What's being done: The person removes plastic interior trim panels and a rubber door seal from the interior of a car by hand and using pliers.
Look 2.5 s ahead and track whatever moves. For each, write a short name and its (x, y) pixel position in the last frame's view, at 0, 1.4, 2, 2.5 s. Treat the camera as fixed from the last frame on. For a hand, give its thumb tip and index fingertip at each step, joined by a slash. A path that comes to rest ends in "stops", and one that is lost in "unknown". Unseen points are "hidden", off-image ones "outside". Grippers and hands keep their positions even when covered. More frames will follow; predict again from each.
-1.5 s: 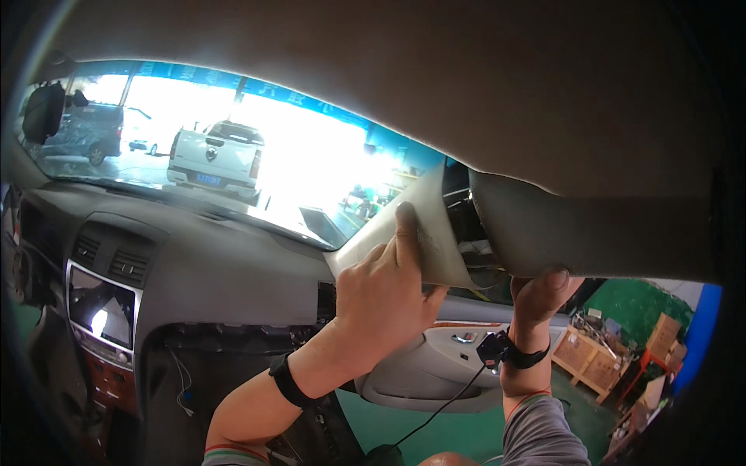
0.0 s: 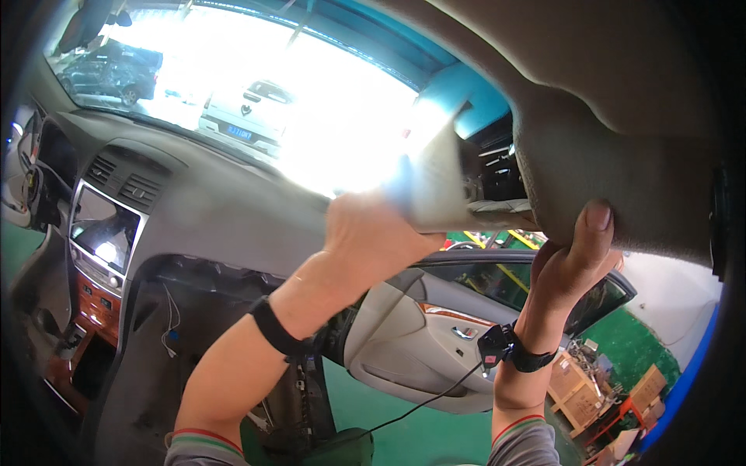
beige plastic pillar trim panel: (429, 189) (398, 192) (433, 170) (393, 156)
left hand: (435, 232)/(407, 167) (399, 234)/(374, 183) (409, 222)/(385, 190) (418, 226)/(408, 205)
right hand: (583, 201)/(598, 174) (399, 229)/(416, 218) (391, 231)/(407, 216) (390, 229)/(418, 212)

